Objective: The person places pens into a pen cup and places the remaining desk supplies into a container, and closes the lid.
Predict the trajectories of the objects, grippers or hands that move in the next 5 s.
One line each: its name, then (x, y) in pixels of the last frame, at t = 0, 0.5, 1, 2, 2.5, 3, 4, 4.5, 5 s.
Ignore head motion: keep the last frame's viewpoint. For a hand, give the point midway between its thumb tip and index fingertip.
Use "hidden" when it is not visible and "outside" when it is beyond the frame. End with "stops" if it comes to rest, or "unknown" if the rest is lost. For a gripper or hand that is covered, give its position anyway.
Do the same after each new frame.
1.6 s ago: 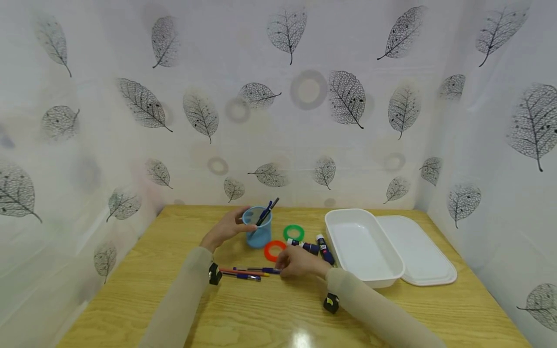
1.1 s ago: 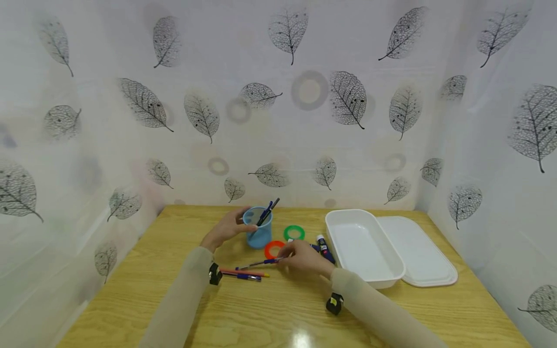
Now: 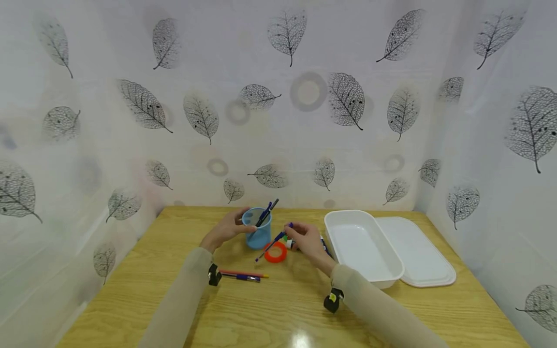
blue pen: (274, 242) (279, 236) (281, 230) (287, 218) (289, 210) (283, 211) (270, 213) (268, 215) (264, 219)
right hand: (284, 229) (288, 222) (291, 216) (296, 207) (300, 200) (295, 199) (280, 202) (276, 202) (272, 207)

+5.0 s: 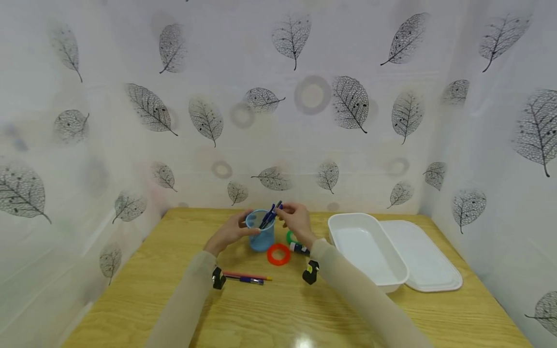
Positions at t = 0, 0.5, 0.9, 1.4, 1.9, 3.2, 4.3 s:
right hand: (276, 209) (273, 211) (271, 212) (272, 214) (272, 211) (275, 210) (275, 222)

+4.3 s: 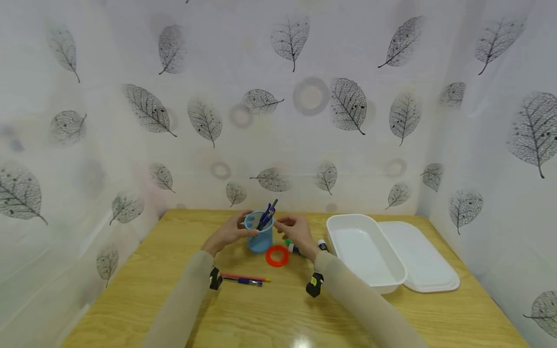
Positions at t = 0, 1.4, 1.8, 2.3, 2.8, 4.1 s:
right hand: (274, 223) (262, 271) (262, 276) (264, 280) (271, 278) (277, 280)

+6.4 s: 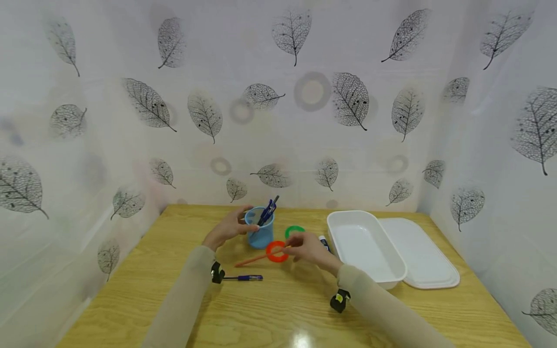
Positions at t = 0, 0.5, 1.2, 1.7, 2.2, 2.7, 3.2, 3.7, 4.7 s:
red pencil: (261, 257) (269, 249) (280, 234) (285, 223) (286, 214) (285, 209) (282, 209) (274, 215) (267, 219)
right hand: (282, 250) (286, 232) (296, 211) (302, 201) (306, 191) (306, 188) (302, 189) (292, 193) (279, 199)

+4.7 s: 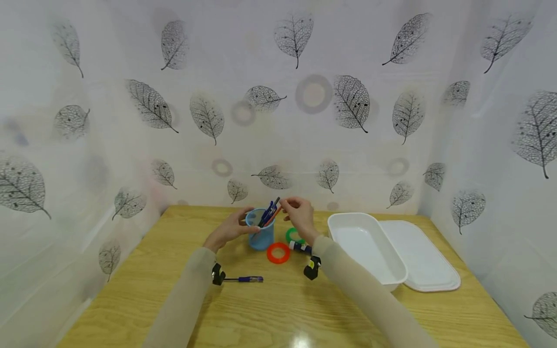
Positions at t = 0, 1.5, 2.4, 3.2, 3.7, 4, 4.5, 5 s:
right hand: (280, 201) (278, 204) (279, 211) (270, 231) (267, 245) (264, 252) (258, 268) (254, 277)

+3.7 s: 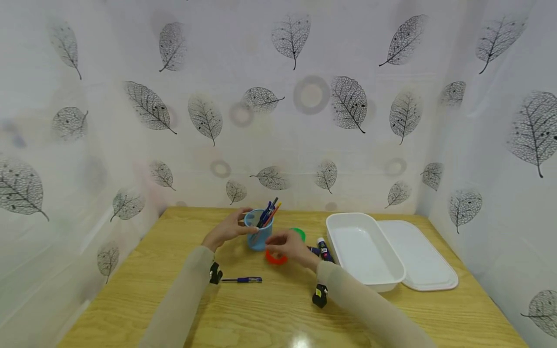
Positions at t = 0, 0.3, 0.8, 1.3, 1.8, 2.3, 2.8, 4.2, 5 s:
blue pen: (238, 280) (238, 280) (238, 280) (238, 280) (238, 280) (240, 281) (240, 285) (254, 263) (266, 252)
right hand: (265, 246) (263, 252) (257, 268) (253, 278) (251, 281) (254, 282) (259, 283) (268, 248) (272, 231)

